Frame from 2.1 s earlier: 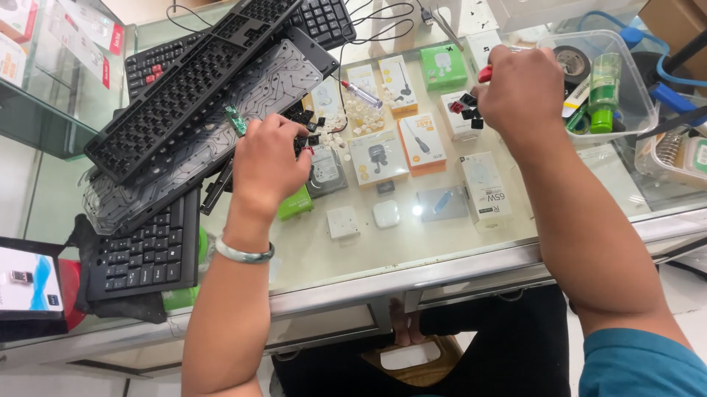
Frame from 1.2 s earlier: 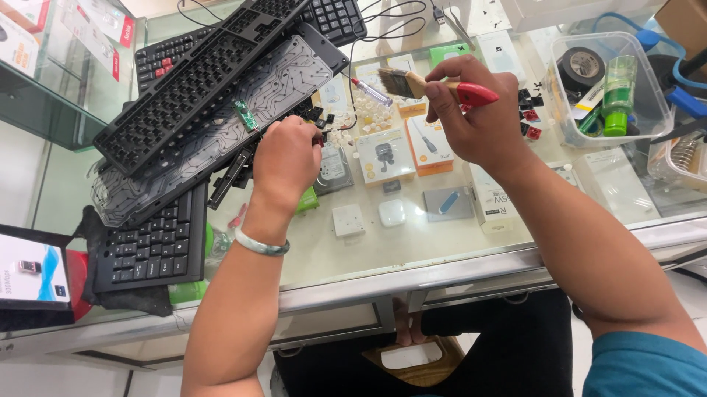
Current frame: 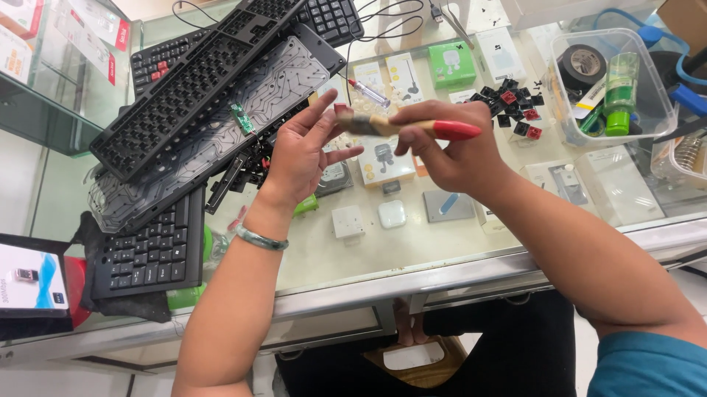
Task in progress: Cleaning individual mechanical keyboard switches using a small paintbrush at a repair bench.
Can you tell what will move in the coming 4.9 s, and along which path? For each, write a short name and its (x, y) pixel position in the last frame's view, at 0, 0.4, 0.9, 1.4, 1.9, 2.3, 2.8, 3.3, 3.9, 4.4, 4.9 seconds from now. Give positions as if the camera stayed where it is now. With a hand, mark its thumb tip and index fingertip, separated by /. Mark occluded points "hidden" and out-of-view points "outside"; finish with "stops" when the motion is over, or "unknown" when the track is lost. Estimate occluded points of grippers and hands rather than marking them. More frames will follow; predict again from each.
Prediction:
red-handled paintbrush: (407, 128) (399, 119) (421, 98) (422, 116) (396, 128) (409, 127) (406, 125) (422, 123) (416, 138) (406, 133) (397, 139)
red keycap: (341, 110) (346, 115) (352, 121) (348, 116) hidden hidden hidden (348, 119) (349, 117) (338, 111) (342, 117)
left hand: (333, 112)/(334, 91) (338, 113)/(346, 102) (343, 119)/(351, 106) (341, 119)/(346, 103) (339, 115)/(343, 101) (341, 118)/(342, 102) (337, 115)/(341, 100) (344, 119)/(345, 100) (345, 119)/(344, 101) (333, 110)/(335, 96) (336, 112)/(339, 101)
right hand: (403, 130)/(393, 122) (397, 130)/(387, 114) (426, 96)/(409, 90) (418, 106)/(405, 115) (396, 131)/(384, 124) (411, 126)/(400, 125) (405, 123)/(397, 121) (413, 117)/(403, 122) (405, 129)/(403, 136) (403, 139)/(397, 133) (393, 151)/(388, 144)

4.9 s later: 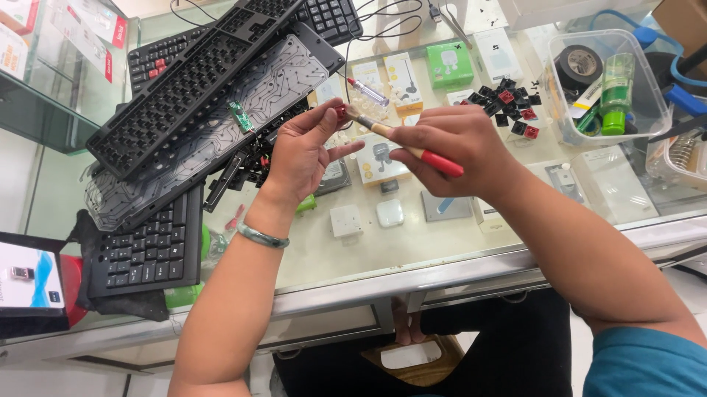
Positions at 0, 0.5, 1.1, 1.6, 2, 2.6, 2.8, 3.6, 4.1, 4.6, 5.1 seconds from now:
red-handled paintbrush: (398, 137) (406, 128) (418, 116) (426, 87) (438, 76) (460, 54) (511, 47) (444, 65) (417, 102) (383, 149) (394, 148)
red keycap: (341, 115) (342, 115) (347, 115) (353, 117) (375, 133) (446, 109) (462, 104) hidden hidden (450, 108) (450, 108)
black keycap: hidden hidden hidden hidden hidden hidden hidden (318, 134) (332, 104) stops
left hand: (336, 110)/(339, 99) (337, 109)/(339, 99) (341, 116)/(340, 100) (350, 117)/(336, 85) (378, 141)/(356, 84) (333, 116)/(335, 87) (270, 117)/(286, 102) (322, 141)/(319, 135) (327, 105)/(328, 102) (325, 100)/(332, 92) (325, 100)/(334, 91)
right hand: (393, 148)/(388, 141) (404, 145)/(394, 129) (411, 116)/(405, 111) (415, 107)/(399, 86) (378, 131)/(404, 116) (425, 113)/(440, 96) (491, 98)/(494, 86) (411, 94)/(424, 82) (456, 121)/(405, 78) (381, 166)/(366, 148) (392, 163)/(379, 152)

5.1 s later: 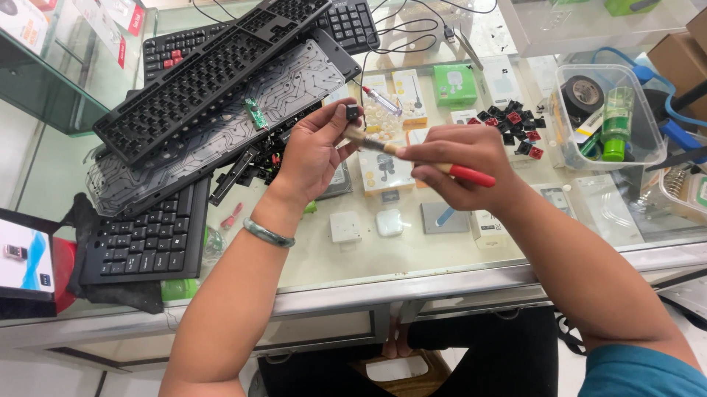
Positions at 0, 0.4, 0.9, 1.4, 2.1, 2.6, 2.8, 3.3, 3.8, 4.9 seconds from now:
red-handled paintbrush: (415, 157) (417, 131) (406, 159) (406, 134) (415, 152) (401, 147) (423, 136) (425, 123) (411, 126) (418, 133)
left hand: (345, 106)/(354, 98) (346, 106)/(353, 98) (344, 106)/(351, 99) (349, 109)/(356, 102) (348, 108)/(353, 101) (342, 104)/(347, 97) (340, 104)/(349, 99) (356, 113)/(357, 103) (356, 110)/(348, 94) (361, 119)/(359, 109)
right hand: (413, 170)/(400, 159) (415, 149)/(401, 130) (406, 169)/(392, 160) (402, 151)/(393, 132) (414, 155)/(398, 149) (401, 157)/(387, 144) (429, 141)/(409, 130) (433, 128)/(414, 110) (419, 135)/(401, 115) (428, 133)/(409, 125)

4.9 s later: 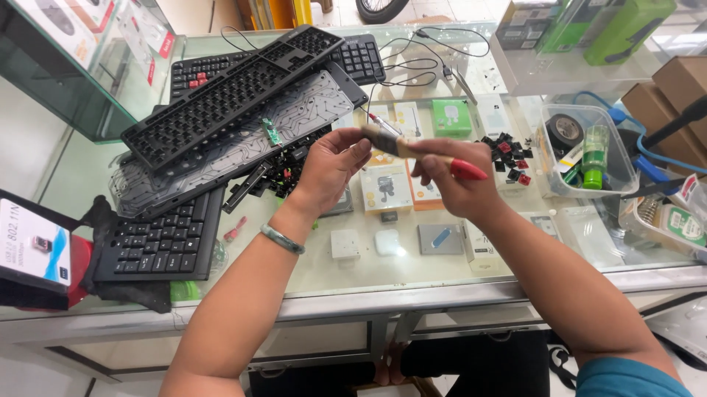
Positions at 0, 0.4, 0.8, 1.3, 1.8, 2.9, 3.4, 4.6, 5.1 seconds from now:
red-handled paintbrush: (421, 153) (419, 155) (425, 146) (437, 137) (433, 149) (425, 138) (414, 155) (420, 144) (431, 150)
black keycap: hidden hidden hidden (370, 143) hidden hidden hidden hidden (357, 129)
left hand: (368, 141)/(367, 133) (369, 144)/(366, 134) (368, 147)/(362, 135) (371, 147)/(367, 137) (367, 143)/(363, 132) (357, 133)/(362, 124) (361, 132)/(361, 124) (352, 131)/(356, 121) (351, 126)/(354, 116)
right hand: (430, 153)/(413, 147) (436, 165)/(411, 151) (440, 149)/(416, 142) (445, 142)/(426, 131) (444, 144)/(423, 143) (446, 124)/(420, 126) (418, 160)/(407, 152) (429, 148)/(409, 138) (431, 152)/(418, 147)

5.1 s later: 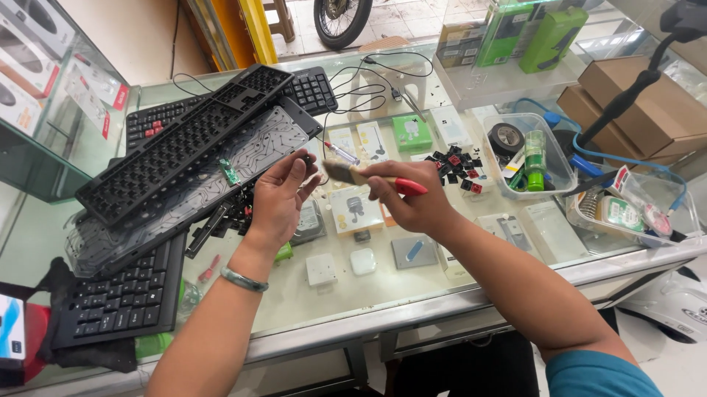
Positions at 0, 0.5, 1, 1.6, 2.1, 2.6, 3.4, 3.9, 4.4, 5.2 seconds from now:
red-handled paintbrush: (372, 179) (370, 174) (370, 169) (372, 181) (378, 182) (356, 170) (397, 139) (377, 169) (381, 181) (370, 188)
black keycap: (308, 162) (311, 167) (318, 167) (319, 167) (322, 167) (347, 187) hidden hidden hidden hidden
black keycap: hidden hidden hidden hidden hidden hidden hidden (304, 192) (324, 187) (330, 187)
left hand: (302, 160)/(304, 150) (310, 164)/(304, 146) (316, 166)/(310, 148) (318, 166)/(311, 149) (318, 167)/(313, 151) (347, 189)/(339, 164) (301, 216)/(298, 193) (306, 212)/(310, 182) (330, 199)/(302, 136) (336, 193)/(318, 148)
right hand: (372, 181)/(361, 177) (377, 174)/(359, 169) (374, 175)/(357, 165) (374, 176)/(361, 179) (377, 175)/(364, 178) (349, 197)/(342, 187) (390, 150)/(388, 143) (372, 164)/(365, 165) (374, 179)/(368, 184) (367, 196)/(363, 189)

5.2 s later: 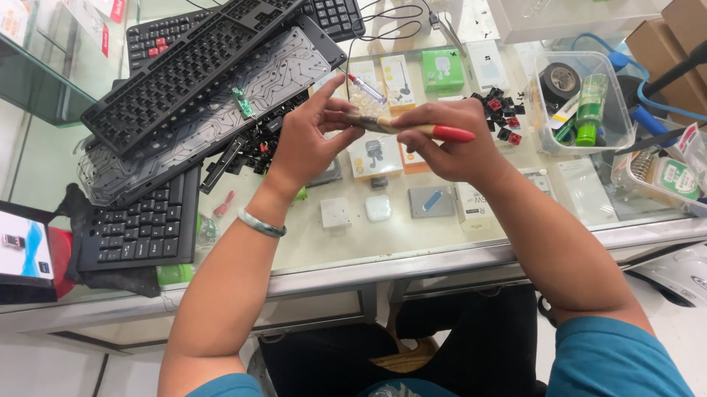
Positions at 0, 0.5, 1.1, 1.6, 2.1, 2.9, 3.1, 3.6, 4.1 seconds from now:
red-handled paintbrush: (404, 128) (426, 121) (420, 117) (407, 119) (413, 118) (412, 115) (414, 95) (421, 103) (412, 107)
black keycap: (356, 125) (358, 117) hidden hidden hidden hidden (337, 90) (353, 115) (347, 113)
left hand: (363, 131)/(345, 76) (357, 120)/(347, 88) (354, 108)/(359, 100) (345, 101)/(352, 88) (346, 101)/(350, 84) (335, 97)/(338, 72) (329, 94)/(332, 72) (352, 108)/(356, 84) (350, 105)/(353, 85)
right hand: (400, 136)/(395, 128) (419, 113)/(411, 121) (414, 110)/(405, 111) (408, 118)/(397, 117) (416, 111)/(404, 109) (418, 111)/(409, 107) (416, 106)/(414, 90) (423, 105)/(411, 97) (417, 112)/(401, 104)

